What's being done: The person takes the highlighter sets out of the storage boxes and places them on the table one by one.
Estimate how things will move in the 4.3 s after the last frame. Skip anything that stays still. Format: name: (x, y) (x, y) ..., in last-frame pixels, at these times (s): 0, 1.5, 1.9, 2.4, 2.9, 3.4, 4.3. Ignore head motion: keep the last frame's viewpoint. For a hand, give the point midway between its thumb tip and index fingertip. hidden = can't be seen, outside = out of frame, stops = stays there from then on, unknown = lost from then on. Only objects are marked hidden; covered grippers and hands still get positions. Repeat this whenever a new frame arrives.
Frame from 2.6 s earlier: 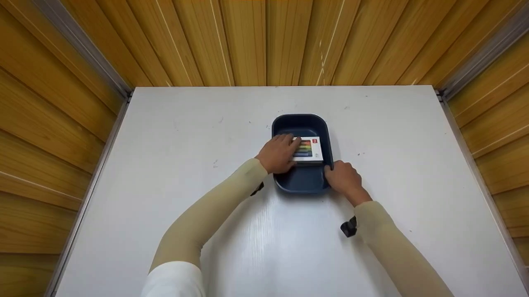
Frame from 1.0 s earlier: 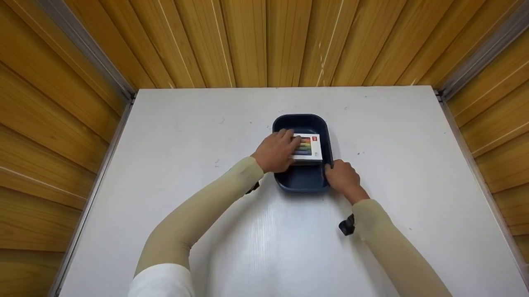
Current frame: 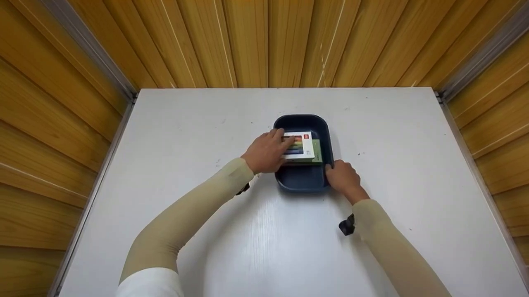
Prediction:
white highlighter box with red logo: (293, 146) (277, 146) (272, 149) (265, 152) (261, 155) (259, 156) (255, 159)
left hand: (296, 150) (279, 150) (275, 152) (268, 157) (265, 160) (262, 162) (258, 164)

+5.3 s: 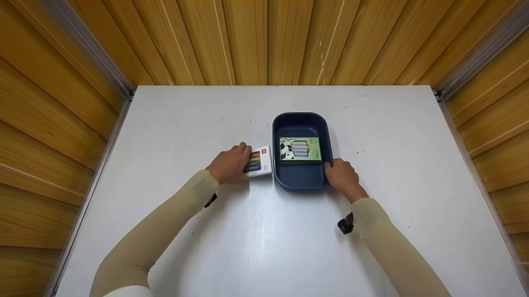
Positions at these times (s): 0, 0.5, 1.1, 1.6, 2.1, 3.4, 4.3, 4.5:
white highlighter box with red logo: (250, 163) (250, 168) (250, 174) (250, 177) (251, 179) stops
left hand: (254, 167) (253, 172) (252, 177) (252, 180) (253, 182) (251, 185) (254, 181) (255, 178)

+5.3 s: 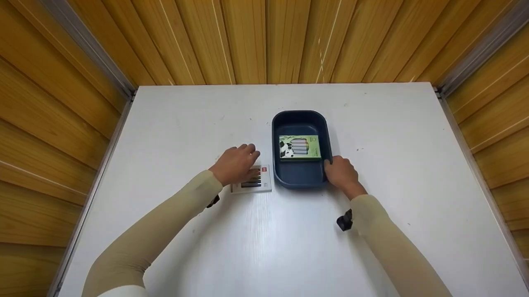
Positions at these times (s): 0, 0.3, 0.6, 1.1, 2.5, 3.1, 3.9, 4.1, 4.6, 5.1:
left hand: (262, 167) (264, 163) (268, 160) (272, 158) (281, 155) (284, 155) (289, 153) (291, 151) stops

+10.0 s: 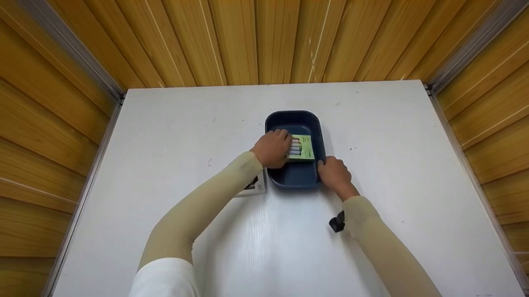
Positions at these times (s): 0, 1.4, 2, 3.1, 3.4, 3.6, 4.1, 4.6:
green panda highlighter box: (293, 147) (291, 145) (285, 144) (277, 143) (275, 143) (275, 144) stops
left hand: (294, 151) (291, 148) (287, 148) (280, 147) (279, 146) (278, 147) (276, 146) (272, 146)

